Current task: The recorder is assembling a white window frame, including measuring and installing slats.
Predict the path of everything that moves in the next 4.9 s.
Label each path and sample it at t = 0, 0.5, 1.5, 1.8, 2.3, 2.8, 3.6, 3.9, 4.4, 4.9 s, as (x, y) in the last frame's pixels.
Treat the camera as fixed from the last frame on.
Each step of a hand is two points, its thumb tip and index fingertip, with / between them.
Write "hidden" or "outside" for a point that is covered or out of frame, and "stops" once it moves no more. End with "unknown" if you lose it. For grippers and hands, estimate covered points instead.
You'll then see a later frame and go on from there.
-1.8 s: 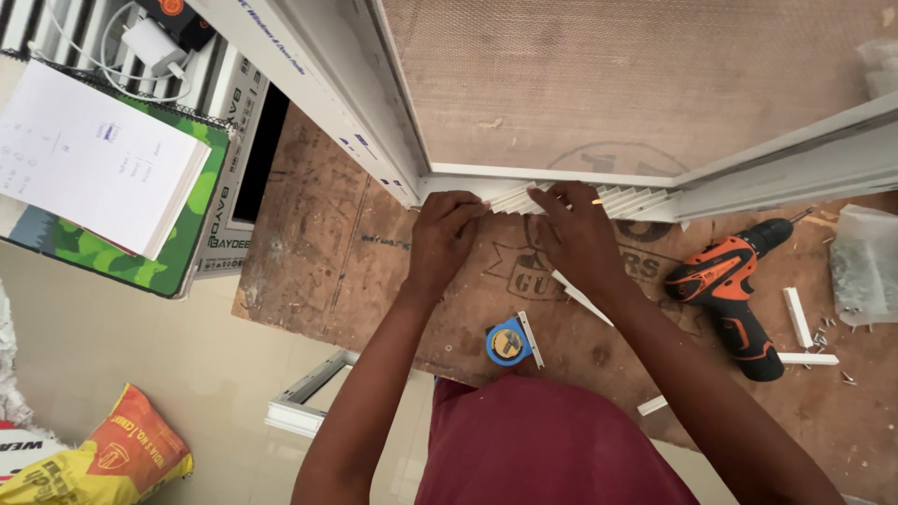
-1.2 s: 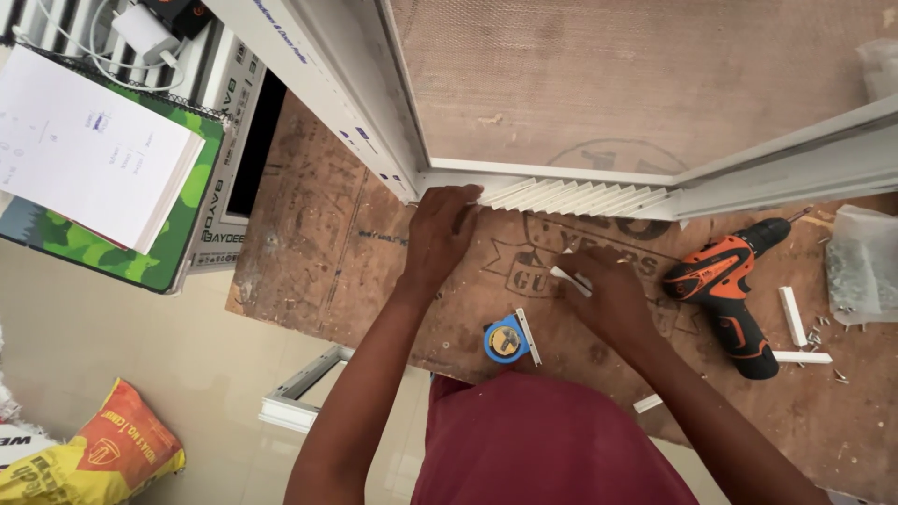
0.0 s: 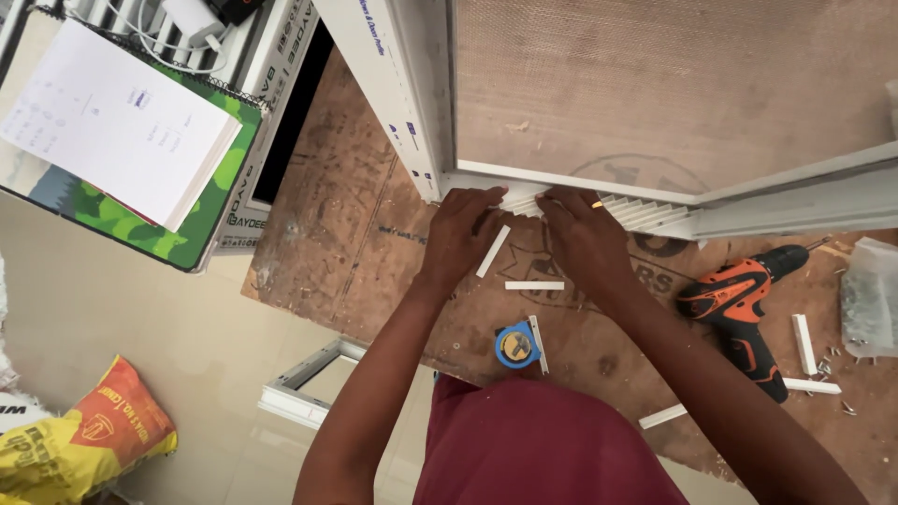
short white plastic slat: (492, 251) (489, 251) (489, 195) (499, 197) (503, 196) (504, 199) hidden hidden hidden hidden
short white plastic slat: (535, 286) (535, 286) (535, 286) (535, 286) (535, 286) (535, 286) (535, 286) (537, 289) (508, 284) (476, 203)
left hand: (498, 216)/(501, 190) (484, 273)/(479, 248) (469, 214)/(472, 201) (474, 218)/(484, 200) (485, 214)/(492, 189) (500, 214)/(497, 196) (492, 236)/(493, 210) (511, 297)/(520, 279) (479, 291)/(485, 279) (453, 220)/(456, 204)
right hand: (547, 220)/(539, 199) (547, 220)/(540, 200) (546, 219)/(538, 200) (545, 220)/(537, 200) (554, 222)/(535, 192) (557, 229)/(532, 189) (553, 231)/(525, 195) stops

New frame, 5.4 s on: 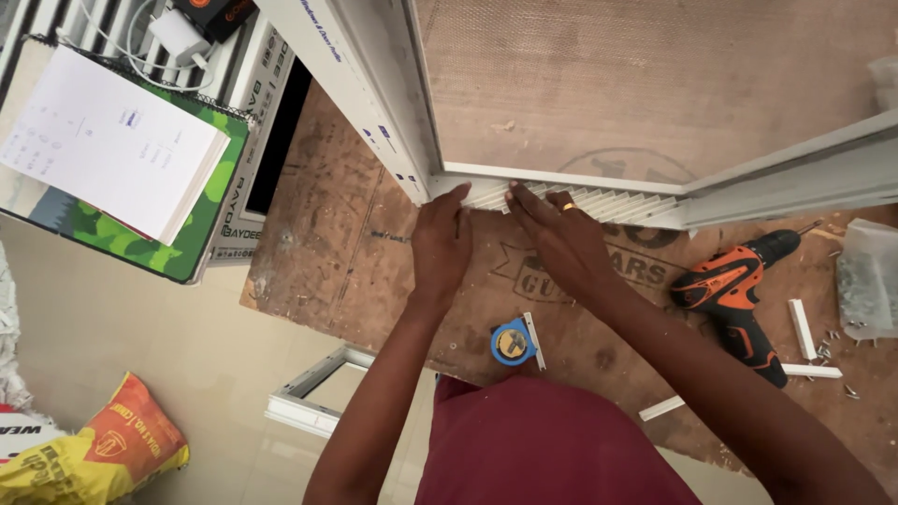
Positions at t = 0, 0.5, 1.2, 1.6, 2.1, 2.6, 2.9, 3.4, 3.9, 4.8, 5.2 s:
short white plastic slat: (535, 341) (535, 341) (519, 278) (435, 257) (433, 220) (449, 199) (454, 194) hidden hidden hidden hidden
left hand: (464, 210)/(466, 186) (512, 301)/(516, 278) (521, 284)/(514, 263) (432, 273)/(425, 238) (428, 228)/(428, 210) (443, 221)/(452, 195) (454, 218)/(460, 185) (453, 217)/(446, 185) (477, 224)/(455, 194) stops
right hand: (541, 228)/(511, 191) (534, 244)/(509, 192) (529, 244)/(508, 193) (539, 233)/(506, 192) (536, 234)/(506, 195) (539, 232)/(506, 193) (532, 235)/(506, 194) (535, 227)/(507, 191) (531, 247)/(509, 197) (621, 268)/(618, 259) (614, 277)/(609, 267)

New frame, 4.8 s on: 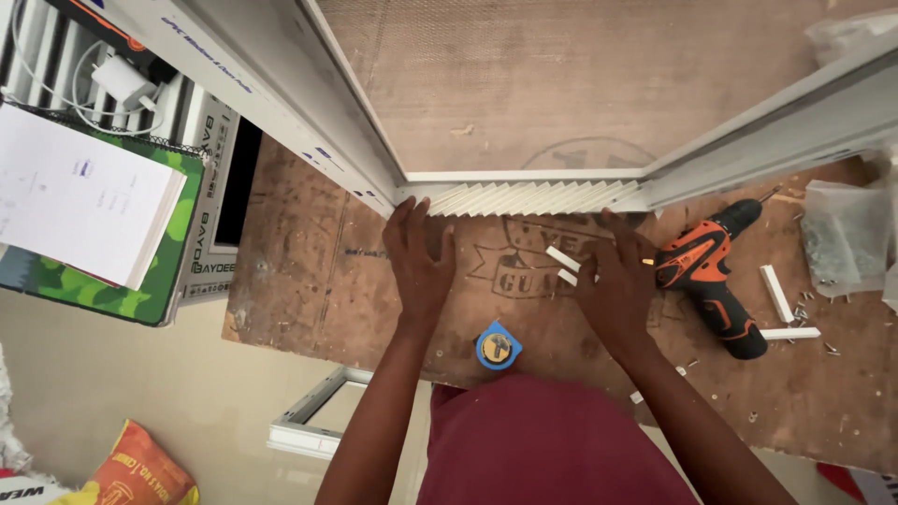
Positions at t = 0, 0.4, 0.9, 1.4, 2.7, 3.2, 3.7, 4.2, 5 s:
left hand: (448, 229)/(425, 200) (448, 231)/(425, 202) (447, 232)/(426, 202) (444, 232)/(427, 204) (434, 233)/(420, 206) (433, 233)/(419, 206) (427, 235)/(412, 203) stops
right hand: (594, 259)/(589, 251) (588, 268)/(582, 259) (570, 272)/(564, 261) (560, 274)/(553, 257) (521, 265)/(505, 253) (523, 264)/(510, 256) (502, 272)/(489, 262) (489, 263)/(476, 258) (460, 273)/(443, 245)

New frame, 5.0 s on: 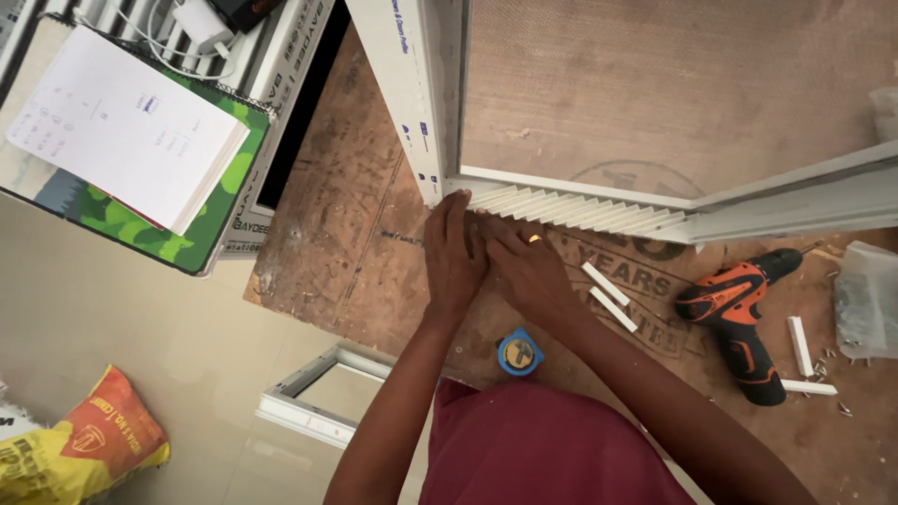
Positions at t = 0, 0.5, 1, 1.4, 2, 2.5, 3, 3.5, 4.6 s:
right hand: (498, 269)/(487, 239) (575, 328)/(569, 311) (608, 312)/(626, 279) (600, 278)/(620, 237) (594, 274)/(617, 238) (593, 274)/(611, 232) (585, 266)/(602, 229) (570, 270)/(576, 235) (546, 267)/(537, 223)

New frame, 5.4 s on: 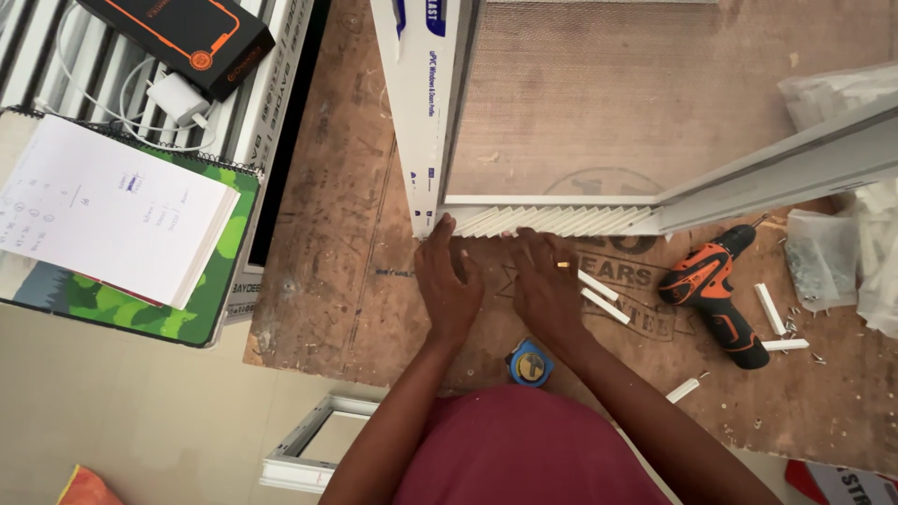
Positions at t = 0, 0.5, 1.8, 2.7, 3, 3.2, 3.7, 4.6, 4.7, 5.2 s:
bunch of white plastic slats: (551, 220) (551, 220) (551, 220) (551, 220) (551, 220) (563, 226) (566, 224) (532, 285) (532, 293) (557, 303)
short white plastic slat: (598, 286) (598, 286) (598, 286) (598, 286) (598, 286) (598, 286) (598, 286) (598, 286) (598, 286) (627, 281)
left hand: (461, 253)/(448, 219) (462, 254)/(449, 219) (464, 269)/(449, 233) (468, 269)/(450, 239) (502, 278)/(481, 231) (511, 255)/(480, 212) (527, 260)/(500, 210) (496, 304)/(500, 287) (502, 313)/(507, 294) (541, 303)/(543, 270)
right hand: (526, 274)/(511, 235) (490, 271)/(483, 236) (571, 333)/(574, 310) (570, 338)/(572, 309) (569, 338)/(573, 312) (572, 338)/(577, 312) (591, 276)/(609, 240) (516, 332)/(516, 318) (551, 316)/(549, 307) (628, 300)/(631, 280)

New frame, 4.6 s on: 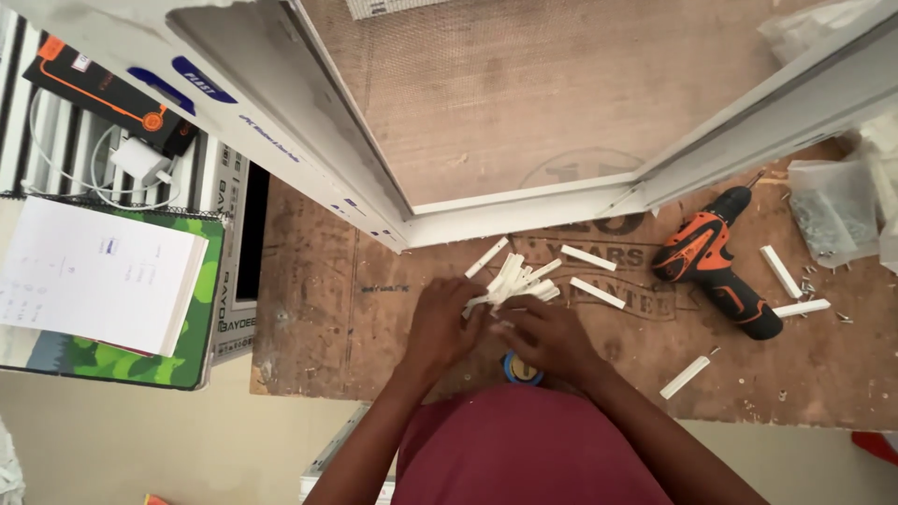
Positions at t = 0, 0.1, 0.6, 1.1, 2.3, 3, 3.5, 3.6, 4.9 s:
bunch of white plastic slats: (514, 283) (512, 292) (539, 300) (553, 320) stops
short white plastic slat: (588, 258) (588, 258) (601, 269) (593, 269) (617, 199) stops
short white plastic slat: (598, 293) (598, 293) (598, 293) (598, 293) (598, 293) (613, 287) (593, 264) (592, 262) (597, 197)
left hand: (476, 308)/(478, 291) (482, 317)/(485, 297) (520, 302)/(518, 268) (582, 299)/(586, 266) (592, 219)/(599, 212) (581, 228)/(597, 194) (573, 274)/(578, 251) (562, 272)/(570, 252) (577, 221)/(581, 198)
right hand: (501, 334)/(499, 319) (531, 314)/(526, 306) (614, 286)/(613, 265) (582, 289)/(593, 269) (628, 291)/(635, 282) (617, 302)/(625, 289) (616, 280)/(619, 267) (610, 275)/(617, 258) (630, 214)/(702, 182)

